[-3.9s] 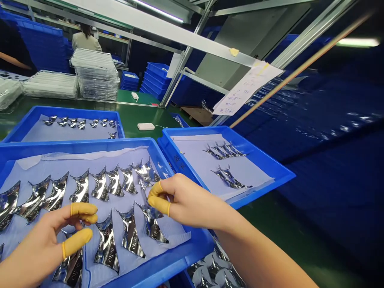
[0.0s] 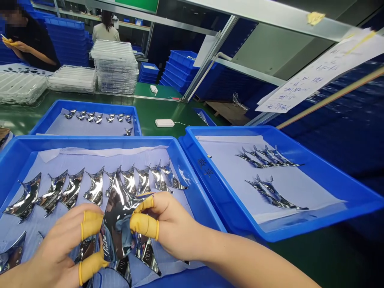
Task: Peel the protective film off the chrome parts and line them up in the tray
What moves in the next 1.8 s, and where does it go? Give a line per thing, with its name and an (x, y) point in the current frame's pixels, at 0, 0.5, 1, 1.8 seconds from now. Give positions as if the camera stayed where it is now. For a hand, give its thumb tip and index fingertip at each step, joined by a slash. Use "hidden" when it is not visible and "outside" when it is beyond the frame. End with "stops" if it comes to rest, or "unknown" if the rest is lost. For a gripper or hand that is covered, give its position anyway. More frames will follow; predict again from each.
curved chrome trim piece: (119, 220) (120, 212) (120, 213) (113, 225)
left hand: (104, 246)/(109, 234) (102, 248)/(109, 243) (100, 245)/(107, 256) (88, 253)/(105, 249)
right hand: (124, 224)/(129, 228) (125, 209)/(133, 211) (125, 201)/(135, 209) (108, 217)/(118, 212)

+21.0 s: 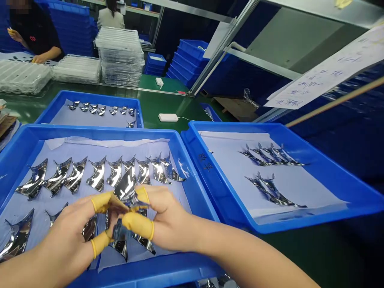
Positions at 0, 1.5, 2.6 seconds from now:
left hand: (112, 217)/(119, 200) (116, 234)/(116, 223) (108, 227)/(114, 220)
right hand: (120, 217)/(132, 226) (125, 229)/(136, 238) (130, 206)/(137, 210)

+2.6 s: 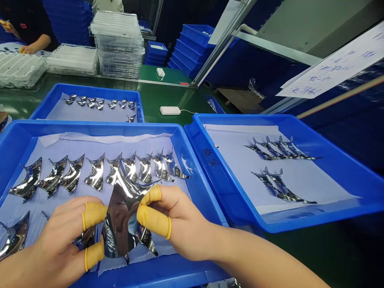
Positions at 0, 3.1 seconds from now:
curved chrome trim piece: (123, 212) (115, 219)
left hand: (106, 233)/(112, 227) (96, 252)/(99, 261)
right hand: (130, 214)/(137, 217) (114, 215)/(114, 219)

